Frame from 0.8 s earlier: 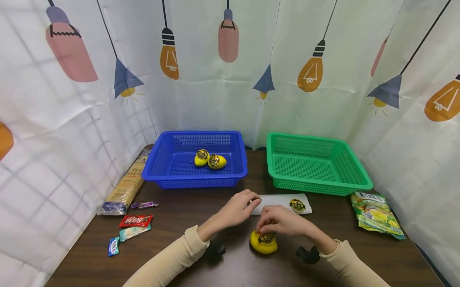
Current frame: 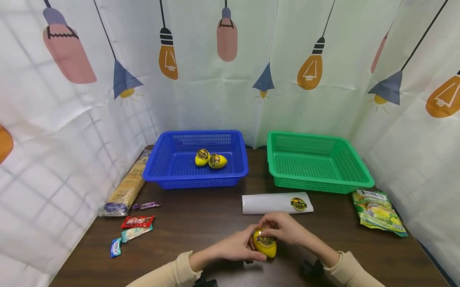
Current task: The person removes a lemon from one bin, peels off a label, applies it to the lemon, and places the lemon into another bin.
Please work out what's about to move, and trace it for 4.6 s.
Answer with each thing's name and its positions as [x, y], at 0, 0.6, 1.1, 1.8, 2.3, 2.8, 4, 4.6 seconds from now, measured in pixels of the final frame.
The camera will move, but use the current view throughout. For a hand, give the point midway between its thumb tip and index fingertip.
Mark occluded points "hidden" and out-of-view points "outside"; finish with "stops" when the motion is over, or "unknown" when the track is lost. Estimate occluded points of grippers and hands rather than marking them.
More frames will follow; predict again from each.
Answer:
yellow lemon: [265, 245] [266, 246] [265, 244] [263, 243] [264, 245] [262, 243] [235, 198] [185, 153]
black and yellow oval sticker: [266, 240] [268, 245] [267, 244] [264, 244] [264, 245] [263, 240] [237, 200] [186, 149]
left hand: [259, 245] [259, 237] [262, 235] [261, 233] [261, 235] [265, 239] [236, 198] [182, 150]
right hand: [253, 235] [258, 234] [258, 233] [256, 233] [258, 234] [251, 231] [250, 183] [237, 166]

